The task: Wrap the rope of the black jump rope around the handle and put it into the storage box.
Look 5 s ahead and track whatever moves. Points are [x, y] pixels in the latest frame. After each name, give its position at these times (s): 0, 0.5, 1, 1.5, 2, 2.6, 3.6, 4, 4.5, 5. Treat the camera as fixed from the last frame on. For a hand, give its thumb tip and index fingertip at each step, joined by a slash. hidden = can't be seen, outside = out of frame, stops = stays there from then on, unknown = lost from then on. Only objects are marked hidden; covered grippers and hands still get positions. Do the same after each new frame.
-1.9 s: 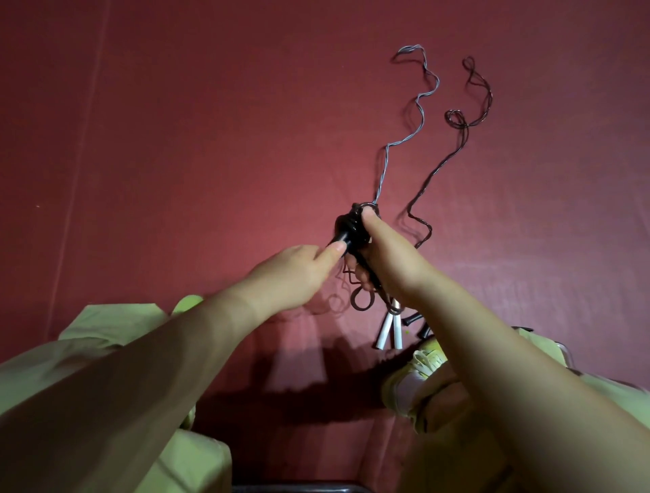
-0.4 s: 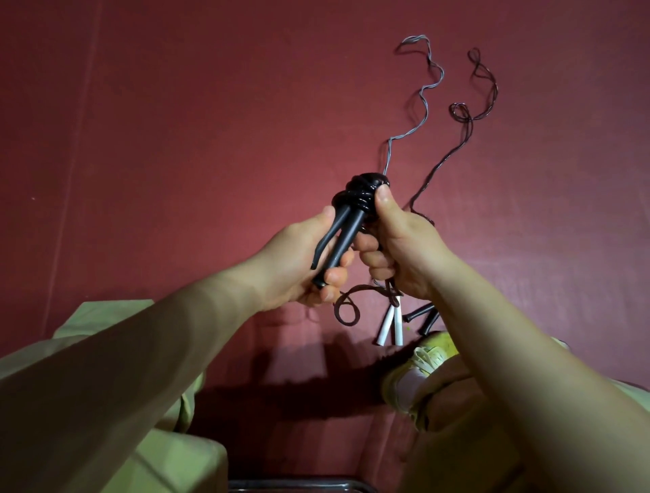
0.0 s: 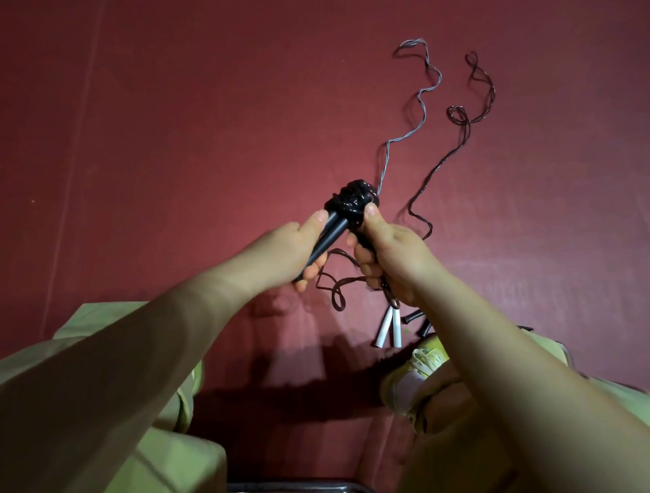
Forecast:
black jump rope: [345, 212] [350, 243] [367, 239] [357, 233] [348, 235] [370, 221] [351, 231] [366, 225] [350, 223] [355, 234]
left hand: [324, 208]/[323, 261] [342, 251]/[309, 250] [327, 205]/[373, 296] [345, 222]/[357, 277] [341, 237]/[316, 249] [340, 216]/[388, 282] [339, 230]/[312, 250] [365, 270]/[369, 303] [354, 266]/[357, 273] [333, 264]/[311, 263]
right hand: [364, 202]/[349, 244] [350, 208]/[345, 260] [371, 219]/[354, 231] [380, 188]/[357, 247] [346, 205]/[350, 261] [385, 195]/[339, 232] [355, 201]/[349, 264] [370, 199]/[363, 245] [367, 200]/[342, 263] [338, 222]/[348, 272]

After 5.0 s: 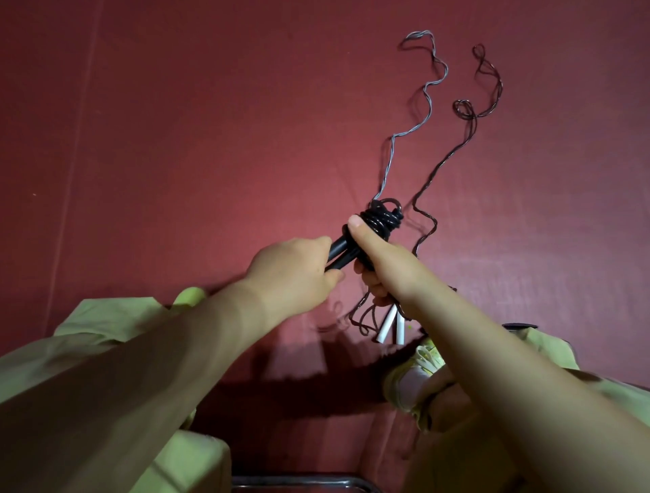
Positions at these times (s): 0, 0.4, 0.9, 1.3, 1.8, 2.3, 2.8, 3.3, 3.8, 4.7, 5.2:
black jump rope: [364, 230] [366, 219] [358, 228] [357, 234] [377, 207] [361, 214] [355, 222] [359, 229] [371, 224] [356, 219] [355, 235]
left hand: [341, 260]/[318, 260] [356, 224]/[370, 274] [355, 237]/[345, 266] [356, 257]/[329, 265] [344, 214]/[381, 279] [346, 222]/[359, 271] [338, 233]/[331, 268] [355, 264]/[320, 258] [353, 222]/[377, 280] [338, 218]/[347, 262] [355, 243]/[325, 260]
right hand: [346, 218]/[356, 268] [363, 202]/[365, 244] [364, 210]/[350, 261] [354, 218]/[350, 256] [377, 206]/[346, 223] [366, 204]/[361, 250] [358, 217]/[357, 264] [355, 226]/[346, 250] [374, 224]/[344, 245] [357, 219]/[362, 259] [347, 218]/[342, 261]

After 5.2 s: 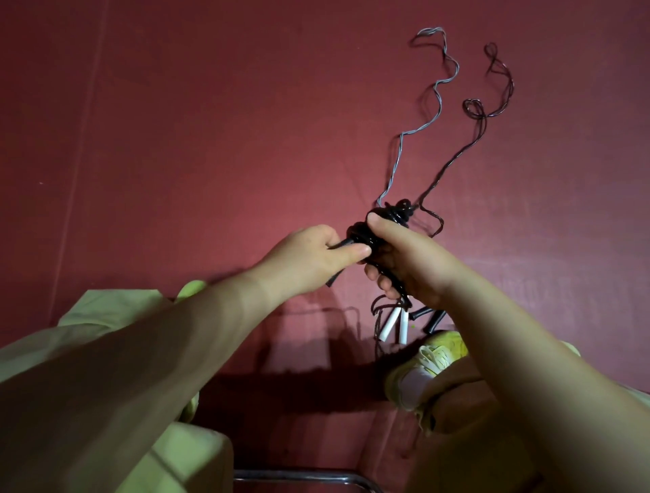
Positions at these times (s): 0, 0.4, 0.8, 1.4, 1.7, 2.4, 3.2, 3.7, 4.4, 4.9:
black jump rope: [366, 233] [383, 219] [376, 220] [367, 217] [358, 218] [372, 231] [363, 214] [350, 230] [371, 221] [375, 205]
left hand: [365, 240]/[334, 258] [358, 211]/[388, 283] [353, 212]/[365, 272] [344, 211]/[340, 260] [343, 218]/[322, 251] [376, 249]/[367, 277] [363, 216]/[352, 263] [363, 245]/[331, 265] [356, 203]/[392, 278] [358, 195]/[362, 251]
right hand: [359, 216]/[351, 258] [393, 223]/[362, 236] [375, 220]/[365, 250] [364, 224]/[400, 258] [371, 208]/[362, 259] [381, 231]/[376, 246] [365, 215]/[382, 262] [360, 220]/[368, 269] [386, 218]/[391, 245] [385, 201]/[387, 246]

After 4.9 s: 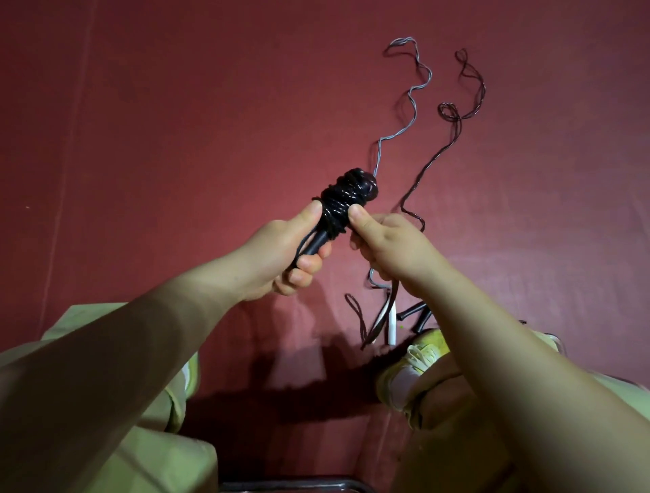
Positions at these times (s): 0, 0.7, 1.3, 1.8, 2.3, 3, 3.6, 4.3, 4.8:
black jump rope: [337, 207] [335, 231] [338, 233] [331, 248] [326, 245] [320, 230] [326, 258] [310, 249] [309, 244]
left hand: [320, 199]/[327, 251] [337, 250]/[325, 269] [331, 232]/[335, 258] [333, 250]/[339, 290] [316, 212]/[333, 285] [333, 232]/[314, 256] [347, 242]/[337, 273] [310, 204]/[322, 279] [302, 195]/[320, 269]
right hand: [347, 203]/[352, 246] [341, 208]/[343, 255] [344, 211]/[344, 256] [331, 229]/[334, 256] [329, 233]/[340, 253] [338, 215]/[348, 253] [336, 232]/[342, 251] [328, 225]/[323, 265] [328, 216]/[359, 269]

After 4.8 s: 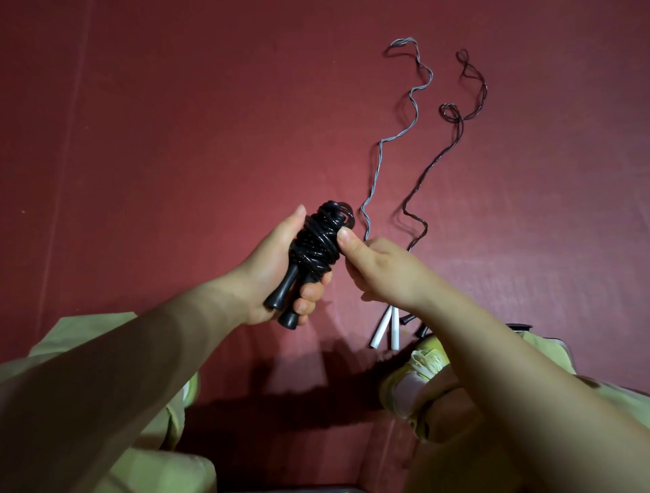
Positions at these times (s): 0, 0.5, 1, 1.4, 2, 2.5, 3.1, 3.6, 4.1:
black jump rope: [313, 252] [323, 255] [328, 247] [320, 251] [326, 262] [315, 264] [316, 264] [310, 266] [298, 257]
left hand: [306, 201]/[325, 278] [326, 224]/[324, 275] [334, 247]/[326, 260] [339, 270]/[312, 248] [320, 217]/[348, 299] [317, 223]/[325, 287] [332, 240]/[332, 263] [340, 253]/[343, 230] [316, 236]/[320, 227]
right hand: [332, 223]/[365, 278] [335, 228]/[328, 273] [341, 223]/[336, 270] [335, 226]/[332, 266] [343, 232]/[334, 262] [333, 240]/[344, 275] [338, 234]/[338, 271] [341, 230]/[326, 267] [350, 218]/[361, 245]

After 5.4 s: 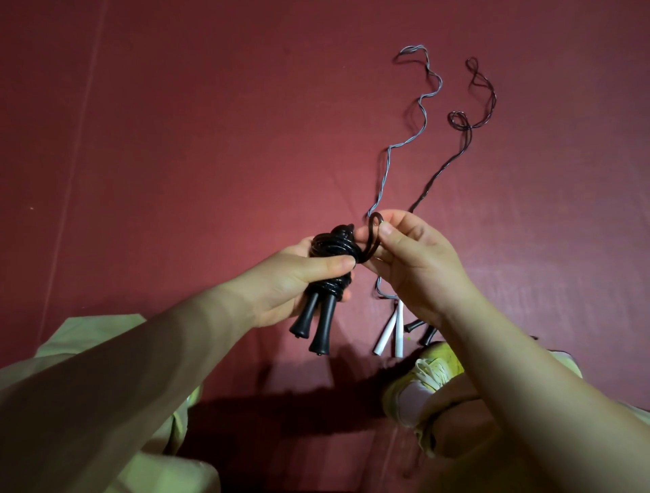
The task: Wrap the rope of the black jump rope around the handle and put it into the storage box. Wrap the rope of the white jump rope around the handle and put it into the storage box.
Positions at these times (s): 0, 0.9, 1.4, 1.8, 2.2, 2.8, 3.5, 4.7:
black jump rope: [330, 276] [332, 272] [331, 269] [338, 277] [332, 279] [334, 290] [332, 287] outside
left hand: [366, 267]/[355, 244] [352, 273]/[356, 241] [340, 267]/[349, 234] [354, 264]/[370, 218] [338, 260]/[355, 229] [345, 269]/[364, 237] [362, 254]/[361, 250] outside
right hand: [376, 226]/[368, 222] [364, 237]/[362, 231] [366, 240]/[364, 231] [364, 246]/[368, 238] [357, 256]/[355, 230] [358, 254]/[361, 244] [355, 245]/[365, 249] outside

